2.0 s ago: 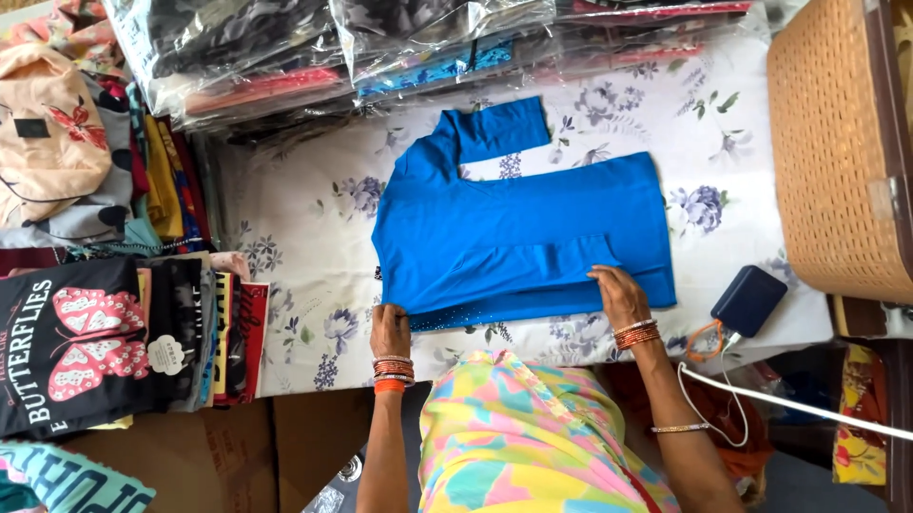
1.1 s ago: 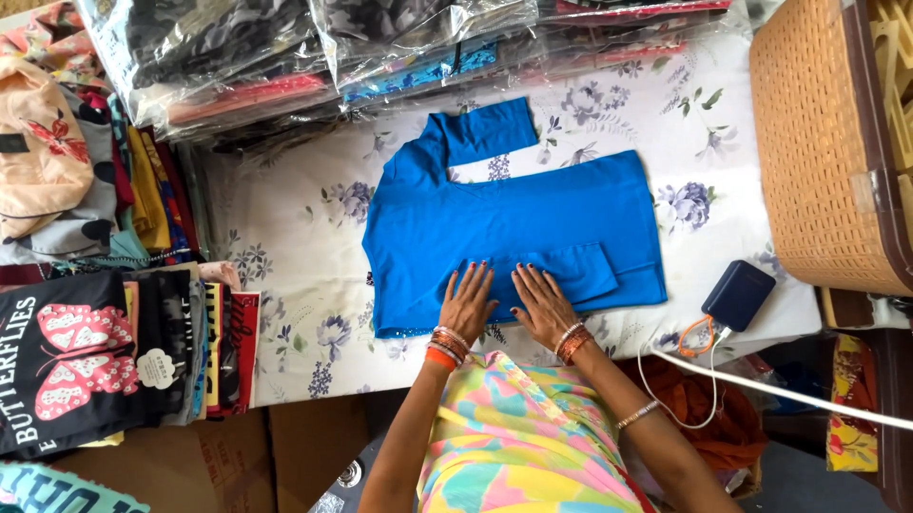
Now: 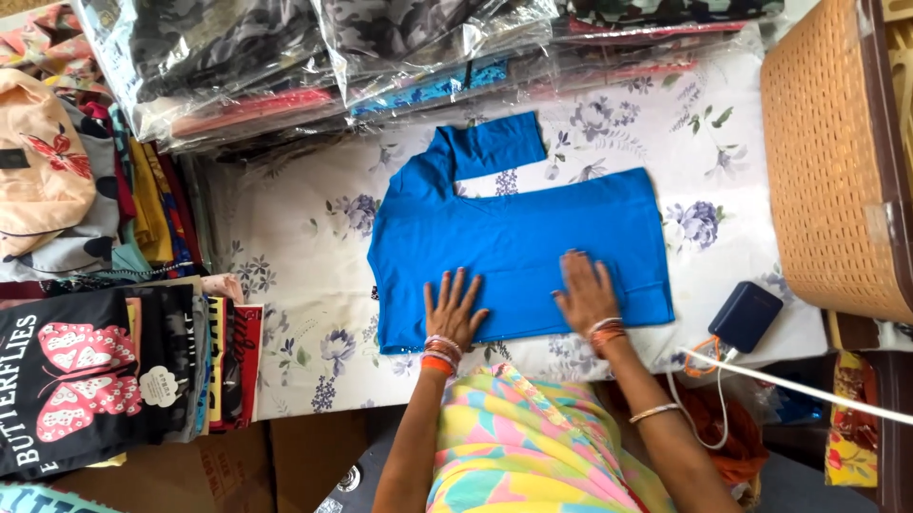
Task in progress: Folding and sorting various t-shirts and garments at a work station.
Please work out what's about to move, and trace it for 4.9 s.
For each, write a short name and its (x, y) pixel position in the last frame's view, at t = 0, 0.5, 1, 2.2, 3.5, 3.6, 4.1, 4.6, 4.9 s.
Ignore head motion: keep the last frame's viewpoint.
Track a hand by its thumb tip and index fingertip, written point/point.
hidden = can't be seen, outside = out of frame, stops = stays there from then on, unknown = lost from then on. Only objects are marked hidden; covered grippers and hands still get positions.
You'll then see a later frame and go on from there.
blue long-sleeved top with rhinestones: (519, 259) (519, 259) (516, 261) (520, 283) (523, 294) (526, 295) (519, 282) stops
left hand: (489, 311)/(480, 276) (427, 258)/(421, 254) (390, 212)/(373, 191) (399, 280)/(398, 272) (399, 264)/(393, 258) (399, 264)/(393, 257) (395, 255)/(392, 249) stops
right hand: (554, 291)/(566, 253) (611, 240)/(632, 212) (630, 185)/(609, 164) (629, 236)/(627, 228) (512, 173)/(529, 144) (514, 174)/(526, 156) (535, 285)/(517, 280) (506, 265)/(511, 225) (602, 235)/(627, 202)

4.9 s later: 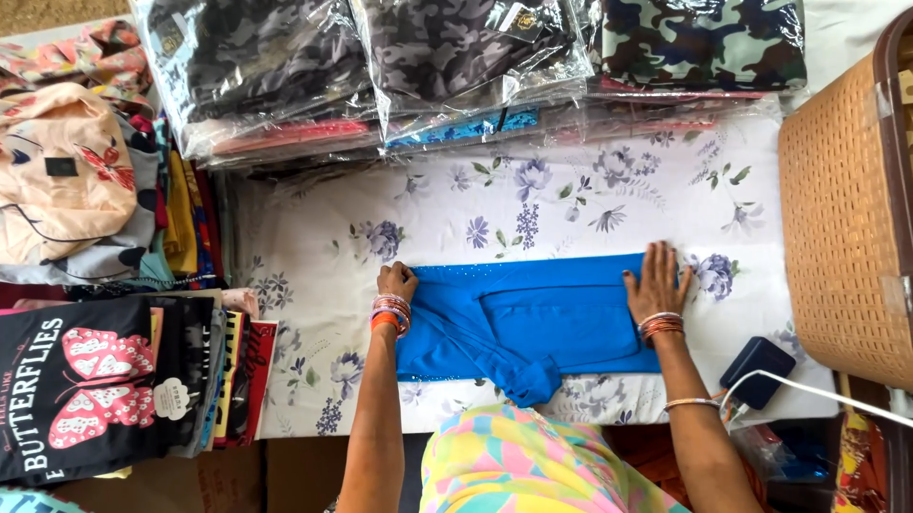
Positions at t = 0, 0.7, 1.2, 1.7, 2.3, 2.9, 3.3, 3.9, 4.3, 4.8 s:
left hand: (411, 277)/(409, 273) (414, 292)/(423, 281) (417, 320)/(428, 305) (420, 324)/(422, 315) (431, 293)/(430, 288) (438, 273)/(431, 267) (465, 280)/(461, 273) (452, 272)/(458, 266) (460, 280)/(466, 271) (484, 311)/(475, 283)
right hand: (622, 272)/(648, 241) (547, 366)/(538, 335) (581, 371)/(571, 368) (612, 373)/(596, 375) (608, 297)/(601, 285) (608, 278)/(608, 264) (508, 335)/(505, 313) (518, 316)/(510, 316) (508, 327)/(511, 318) (543, 293)/(545, 267)

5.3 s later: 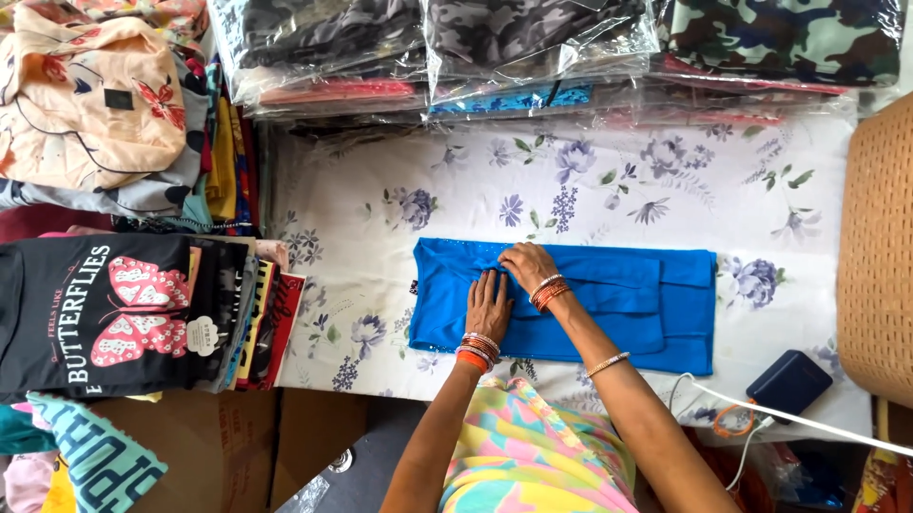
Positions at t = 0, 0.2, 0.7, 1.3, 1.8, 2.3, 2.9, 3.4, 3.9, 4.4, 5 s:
left hand: (511, 299)/(503, 272) (510, 298)/(503, 271) (511, 297)/(503, 272) (513, 302)/(493, 267) (473, 266)/(462, 252) (455, 256)/(453, 256) (453, 263)/(450, 256) (506, 267)/(503, 263) (516, 274)/(507, 265) (515, 275)/(507, 265) (514, 274)/(504, 258)
right hand: (503, 262)/(503, 259) (506, 265)/(505, 261) (501, 258)/(502, 256) (504, 253)/(507, 251) (508, 250)/(507, 250) (512, 250)/(508, 249) (510, 301)/(493, 279) (515, 296)/(508, 281) (548, 263)/(548, 259) (548, 258)/(548, 253) (551, 255)/(555, 250)

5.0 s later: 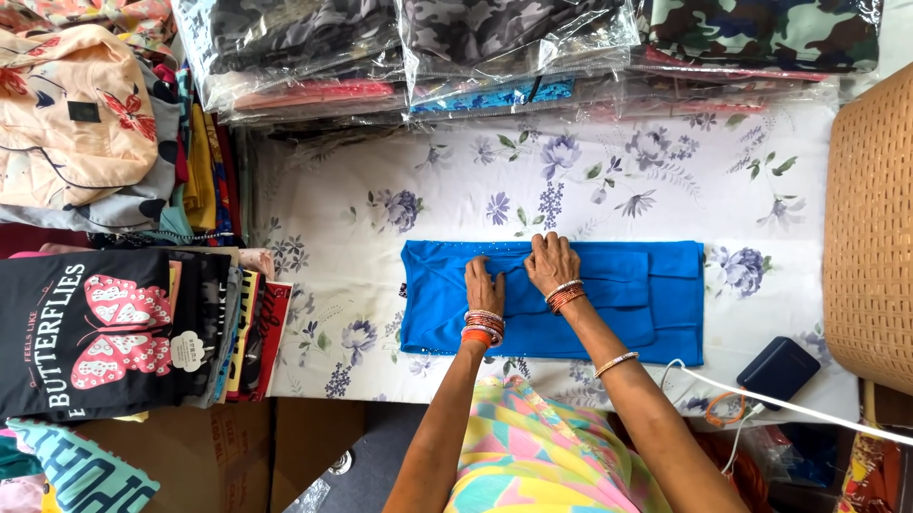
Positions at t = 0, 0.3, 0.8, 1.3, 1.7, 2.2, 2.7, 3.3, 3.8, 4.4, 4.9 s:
left hand: (500, 274)/(490, 258) (494, 269)/(492, 256) (487, 278)/(502, 250) (481, 290)/(501, 248) (484, 290)/(503, 248) (506, 279)/(512, 259) (496, 283)/(522, 251) (496, 285)/(513, 253) (487, 289)/(513, 256) (511, 323)/(517, 293) (510, 327)/(516, 297)
right hand: (536, 253)/(540, 248) (536, 254)/(540, 249) (536, 252)/(539, 249) (597, 265)/(618, 234) (612, 259)/(633, 238) (615, 265)/(637, 259) (643, 256)/(654, 256) (572, 279)/(597, 245) (635, 270)/(669, 247) (647, 272)/(685, 274) (631, 270)/(681, 253)

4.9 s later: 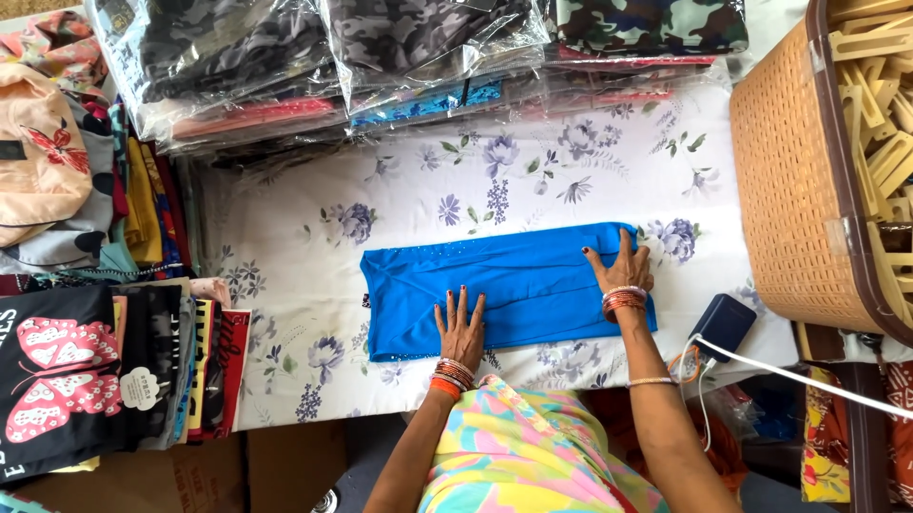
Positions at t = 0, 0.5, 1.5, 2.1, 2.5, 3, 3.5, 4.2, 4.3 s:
blue long-sleeved top with rhinestones: (506, 294) (504, 291) (477, 288) (436, 287) (429, 289) (427, 291) (433, 296) (501, 287) (505, 288)
left hand: (481, 323)/(482, 293) (479, 322)/(483, 293) (462, 320)/(457, 291) (398, 357)/(378, 336) (411, 367)/(405, 345) (490, 359)/(493, 350) (503, 334)/(511, 312) (550, 328)/(550, 299) (517, 342)/(509, 297)
right hand: (585, 251)/(627, 230) (581, 271)/(616, 243) (563, 245)/(580, 240) (436, 260)/(450, 254) (411, 274)/(424, 261) (381, 307)/(372, 289) (483, 257)/(503, 235) (561, 248)/(580, 226) (546, 275)/(562, 243)

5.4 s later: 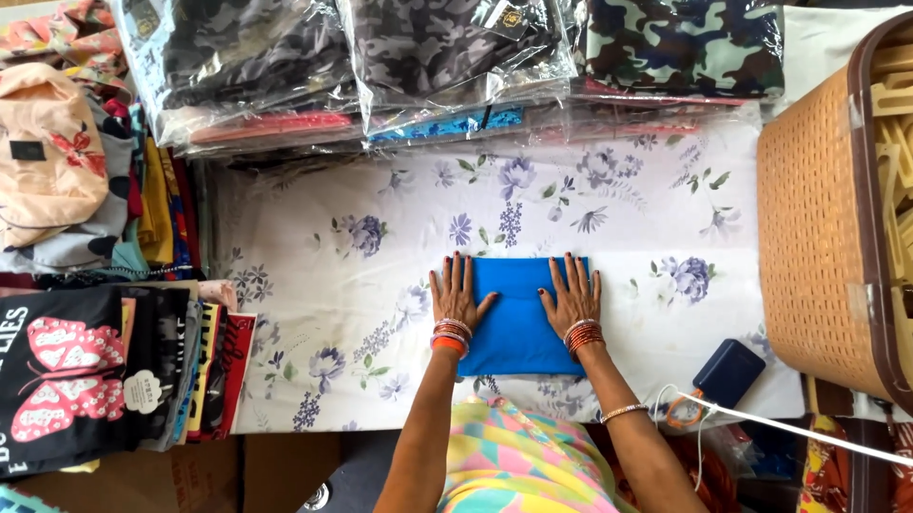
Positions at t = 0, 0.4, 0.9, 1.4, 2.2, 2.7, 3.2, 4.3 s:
blue long-sleeved top with rhinestones: (516, 315) (516, 315) (516, 315) (522, 311) (482, 352) (490, 327) (526, 306) (533, 312)
left hand: (498, 292)/(467, 255) (499, 288)/(468, 251) (481, 359)/(479, 325) (503, 339)/(516, 351) (493, 335)/(511, 328) (472, 300)/(497, 294) (449, 281)/(478, 279) (485, 349)/(456, 317)
right hand: (540, 291)/(552, 257) (541, 288)/(556, 254) (556, 351)/(564, 317) (576, 298)/(597, 292) (515, 390)/(502, 385) (579, 352)/(547, 347) (593, 333)/(579, 326) (591, 339)/(612, 315)

